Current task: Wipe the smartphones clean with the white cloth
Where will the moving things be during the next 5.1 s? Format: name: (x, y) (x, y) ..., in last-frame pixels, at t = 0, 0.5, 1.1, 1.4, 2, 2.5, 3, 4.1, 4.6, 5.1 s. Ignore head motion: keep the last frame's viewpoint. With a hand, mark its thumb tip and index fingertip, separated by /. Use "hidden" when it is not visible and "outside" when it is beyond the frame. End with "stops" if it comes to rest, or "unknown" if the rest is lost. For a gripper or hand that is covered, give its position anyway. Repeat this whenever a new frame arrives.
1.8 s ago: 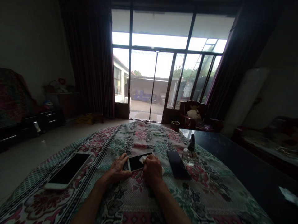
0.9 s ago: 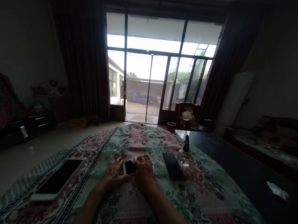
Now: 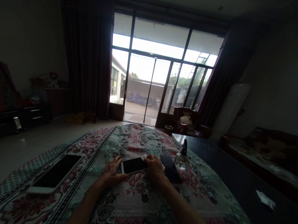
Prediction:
white smartphone: (135, 166) (134, 164) (135, 165) (135, 165) (133, 166) (129, 169) (131, 168) (130, 164) stops
white cloth: (146, 157) (136, 165) (136, 168) (143, 164) (145, 160) (138, 164) (144, 162) (145, 157) (148, 164) (147, 166)
left hand: (125, 174)/(123, 160) (125, 175)/(123, 160) (126, 175)/(123, 160) (125, 175)/(123, 160) (123, 175)/(122, 160) (119, 179)/(119, 165) (126, 176)/(127, 161) (127, 172)/(132, 157) (127, 174)/(131, 154) (127, 173)/(132, 154)
right hand: (149, 164)/(143, 163) (139, 174)/(133, 169) (141, 174)/(135, 172) (147, 170)/(141, 168) (145, 169)/(140, 161) (141, 172)/(136, 167) (149, 169)/(142, 165) (147, 160)/(143, 156) (148, 157)/(144, 152) (146, 158)/(141, 151)

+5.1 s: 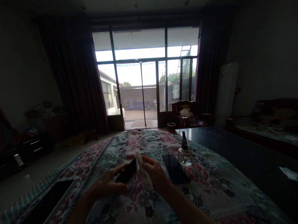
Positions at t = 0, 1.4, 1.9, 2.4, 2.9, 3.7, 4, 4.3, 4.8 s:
white cloth: (144, 172) (134, 167) (131, 162) (132, 162) (136, 164) (131, 166) (136, 168) (136, 170) (135, 173)
left hand: (124, 187)/(129, 163) (125, 181)/(133, 164) (125, 181)/(133, 164) (125, 182)/(134, 167) (128, 184)/(137, 168) (127, 179)/(132, 165) (129, 184)/(135, 172) (130, 182)/(133, 171) (129, 180)/(133, 171)
right hand: (141, 163)/(136, 157) (135, 166)/(128, 166) (137, 167)/(129, 166) (137, 168)/(129, 167) (140, 166)/(133, 165) (135, 170)/(128, 169) (139, 167)/(133, 165) (138, 169)/(132, 167) (137, 169)/(131, 166)

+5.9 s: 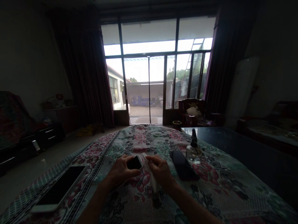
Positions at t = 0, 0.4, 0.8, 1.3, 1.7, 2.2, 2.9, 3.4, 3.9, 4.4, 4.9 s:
white smartphone: (133, 164) (131, 164) (127, 166) (133, 182) (136, 183) (142, 182) (141, 180) (135, 164) (132, 162) stops
white cloth: (149, 170) (147, 174) (151, 172) (152, 182) (154, 186) (157, 173) (157, 174) (153, 169) (145, 165) (142, 162) (144, 165)
left hand: (138, 171)/(138, 163) (136, 169)/(133, 163) (133, 167)/(124, 165) (126, 170)/(127, 164) (126, 179)/(131, 168) (135, 201)/(144, 163) (140, 194)/(146, 168) (133, 174)/(138, 157) (132, 168)/(137, 154) (134, 168)/(139, 154) (133, 169)/(140, 155)
right hand: (148, 162)/(143, 158) (146, 164)/(140, 161) (151, 161)/(145, 158) (147, 167)/(140, 164) (146, 170)/(140, 169) (154, 160)/(149, 157) (152, 160)/(149, 158) (148, 156)/(145, 154) (144, 159)/(139, 158) stops

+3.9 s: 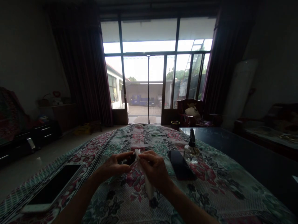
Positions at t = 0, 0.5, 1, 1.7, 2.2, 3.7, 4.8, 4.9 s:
white cloth: (142, 164) (139, 161) (141, 164) (142, 166) (145, 167) (145, 167) (149, 169) (149, 169)
left hand: (129, 167)/(134, 153) (131, 167)/(137, 153) (130, 168)/(137, 154) (132, 166)/(139, 153) (132, 160)/(138, 151) (136, 167)/(141, 151) (136, 173)/(139, 149) (135, 173)/(139, 148)
right hand: (141, 158)/(137, 157) (141, 158)/(136, 156) (142, 156)/(138, 155) (142, 156)/(137, 153) (146, 151)/(144, 149) (146, 154)/(140, 151) (147, 155)/(143, 152) (147, 154)/(143, 151)

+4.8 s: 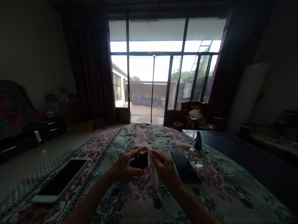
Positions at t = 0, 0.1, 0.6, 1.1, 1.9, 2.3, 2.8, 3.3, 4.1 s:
white smartphone: (139, 162) (139, 162) (138, 163) (136, 159) (139, 176) (136, 180) (133, 183) (133, 184) (132, 181)
white cloth: (154, 169) (154, 169) (154, 169) (150, 169) (159, 177) (145, 176) (148, 165) (148, 166) (150, 163)
left hand: (141, 173)/(144, 148) (140, 172)/(144, 148) (137, 172)/(144, 149) (138, 166)/(141, 147) (133, 179)/(140, 158) (123, 163)/(126, 158) (129, 164)/(131, 156) (129, 165)/(133, 158) (138, 186)/(139, 159)
right hand: (153, 155)/(148, 152) (152, 154)/(148, 151) (151, 154)/(147, 152) (150, 159)/(145, 156) (156, 165)/(148, 164) (153, 178)/(144, 179) (150, 163)/(143, 162) (146, 163)/(143, 165) (154, 161)/(147, 158)

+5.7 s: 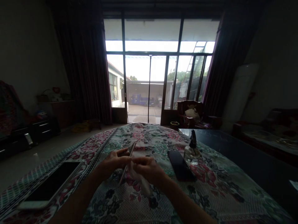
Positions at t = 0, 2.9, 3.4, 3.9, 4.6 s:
white smartphone: (128, 162) (180, 165) (181, 163) (178, 163) (177, 164)
white cloth: (140, 178) (157, 212) stops
right hand: (133, 166)/(129, 165) (185, 175)/(184, 165) (182, 178)/(183, 164) (178, 169)/(175, 160) (76, 172)/(79, 158)

